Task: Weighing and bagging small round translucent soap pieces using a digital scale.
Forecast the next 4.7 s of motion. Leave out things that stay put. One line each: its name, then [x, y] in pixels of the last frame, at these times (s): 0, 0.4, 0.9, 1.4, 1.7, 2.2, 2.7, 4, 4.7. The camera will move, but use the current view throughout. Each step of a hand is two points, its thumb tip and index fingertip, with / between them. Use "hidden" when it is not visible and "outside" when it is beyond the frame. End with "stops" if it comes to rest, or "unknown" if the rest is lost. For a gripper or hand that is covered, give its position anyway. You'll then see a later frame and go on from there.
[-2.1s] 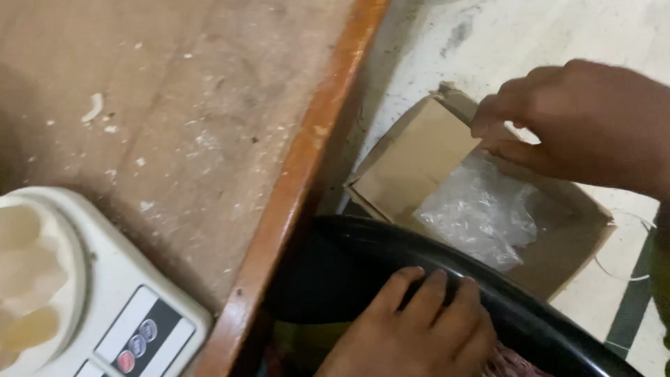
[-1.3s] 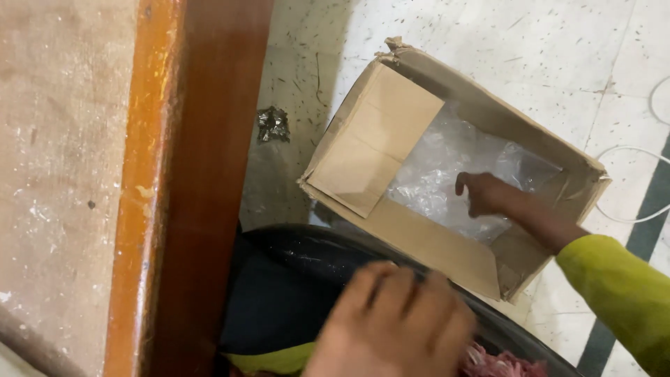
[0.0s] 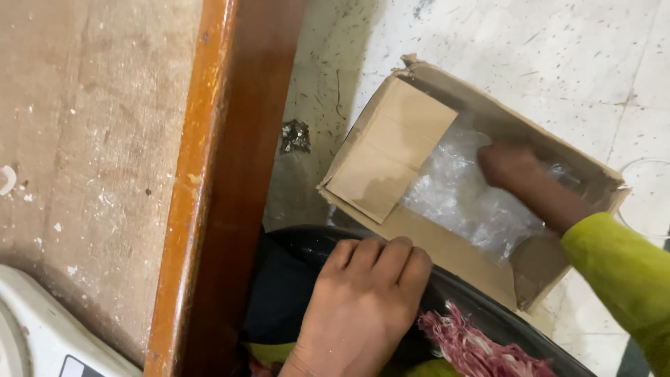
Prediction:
small crumpled clear plastic bag: hidden hidden hidden hidden [424, 197] [427, 187] [326, 295] hidden hidden
left hand: [411, 287]/[415, 259] [401, 280]/[403, 268] [400, 283]/[404, 257] [398, 275]/[398, 251] [383, 269]/[391, 246] [376, 201]/[370, 174] [267, 315]/[309, 263] outside [420, 367]/[423, 341]
right hand: [493, 167]/[493, 167] [449, 192]/[441, 188] [440, 172]/[431, 160] [406, 221]/[394, 214] [419, 211]/[408, 200] [438, 202]/[409, 188] [382, 300]/[360, 270] [527, 163]/[519, 150] [453, 209]/[452, 200]

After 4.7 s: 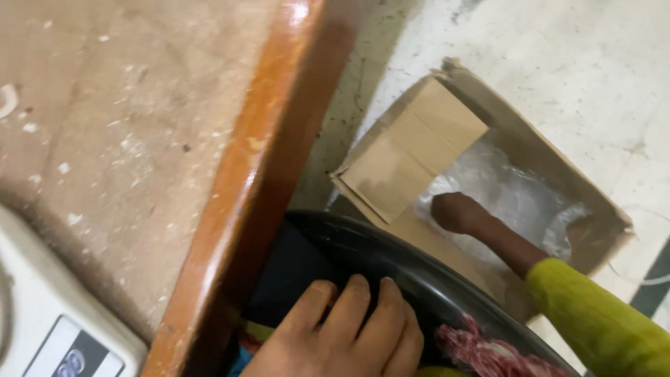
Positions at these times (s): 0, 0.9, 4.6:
left hand: [391, 332]/[397, 308] [417, 350]/[415, 311] outside
right hand: [437, 216]/[438, 208] [444, 199]/[438, 191] outside

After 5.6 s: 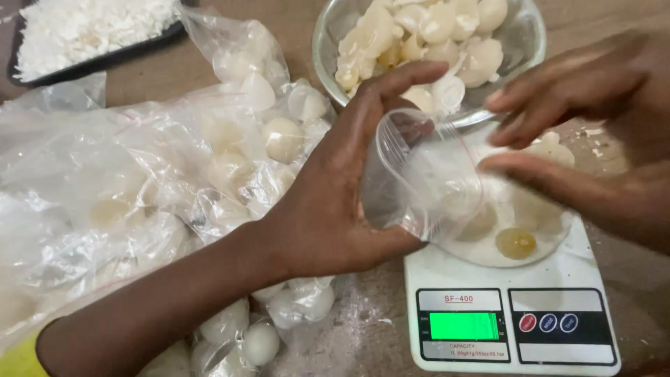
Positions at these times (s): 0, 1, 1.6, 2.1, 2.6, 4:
clear zip bag with red seal line: [421, 178] [420, 195] [416, 197] [403, 192] [408, 209] [393, 171]
fused cluster of pale soap pieces: [539, 199] [539, 199] [500, 173] [453, 164] [431, 161] [363, 172]
left hand: [441, 247]/[422, 85] [414, 244]/[431, 95] [419, 247]/[430, 100] [421, 246]/[418, 83] [440, 278]/[419, 104] [375, 109]/[379, 97]
right hand: [516, 167]/[520, 128] [548, 151]/[568, 126] [508, 180]/[529, 119] [477, 218]/[490, 159] [469, 220]/[464, 181] [528, 198]/[553, 151]

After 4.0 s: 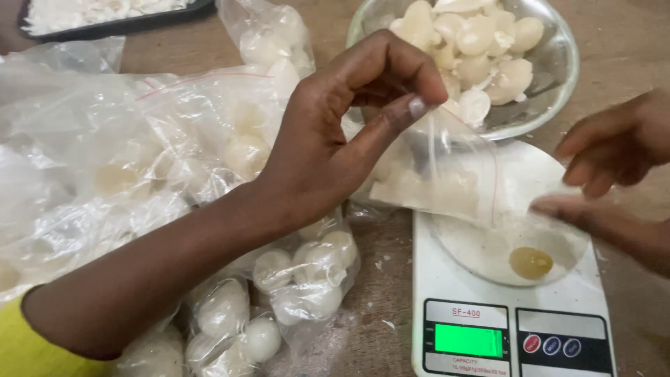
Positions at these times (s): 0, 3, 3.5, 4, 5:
clear zip bag with red seal line: [431, 170] [268, 201] [387, 257] [426, 255] [421, 252]
left hand: [422, 106]/[430, 93] [162, 266]/[107, 264] [445, 181]/[489, 169] [437, 213]/[456, 169] [362, 199]/[356, 183]

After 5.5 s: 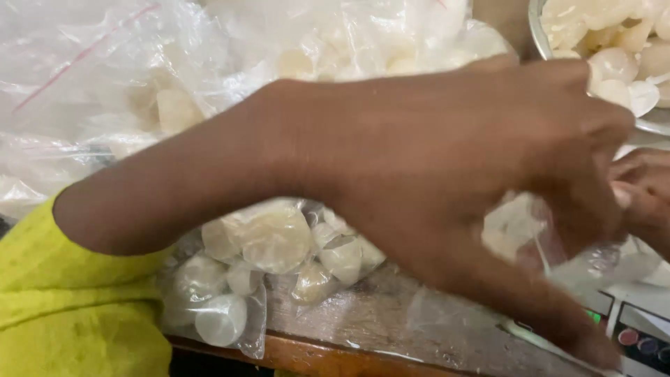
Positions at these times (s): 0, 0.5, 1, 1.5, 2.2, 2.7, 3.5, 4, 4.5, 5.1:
clear zip bag with red seal line: [523, 246] [521, 285] [342, 184] [324, 112] hidden hidden hidden hidden hidden hidden
fused cluster of beige soap domes: hidden hidden hidden [643, 52] [643, 52] [643, 52] [643, 52] [643, 52] [665, 53] outside
left hand: [550, 329]/[535, 282] [452, 348]/[418, 325] [253, 140]/[256, 99] [555, 150]/[630, 119] [605, 95]/[637, 77] [607, 115]/[616, 108] [632, 137]/[635, 103] [665, 254]/outside outside [623, 75]/outside
right hand: [582, 235]/[574, 221] [657, 289]/[669, 260] [476, 152]/[473, 83] [604, 179]/[607, 139] outside/[659, 126] outside/[644, 133] outside outside outside outside

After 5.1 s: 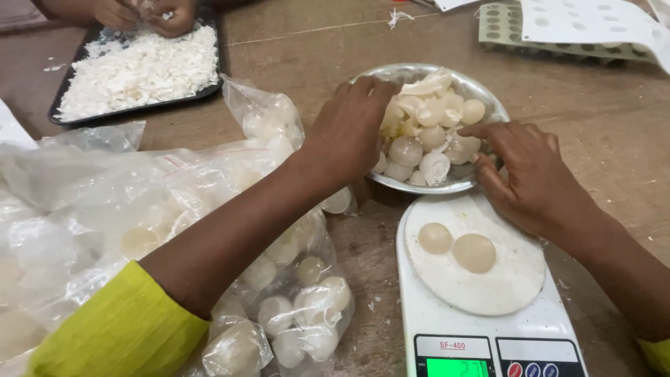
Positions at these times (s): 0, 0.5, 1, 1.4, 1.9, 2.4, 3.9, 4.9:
fused cluster of beige soap domes: [390, 113] [385, 102] [448, 116] [483, 155] [503, 216] [497, 218] stops
pale soap piece with yellow patch: hidden hidden hidden hidden hidden [390, 119] hidden [454, 149]
left hand: [371, 132]/[391, 84] [376, 125]/[390, 84] [423, 119]/[438, 77] [457, 157]/[471, 107] [416, 139]/[425, 112] [392, 142]/[399, 109] unknown
right hand: [475, 163]/[464, 137] [479, 165]/[476, 134] [467, 172]/[486, 97] [500, 169]/[490, 116] [504, 220]/[484, 185] [520, 156]/[519, 155] [483, 172]/[486, 148] [492, 149]/[488, 115]

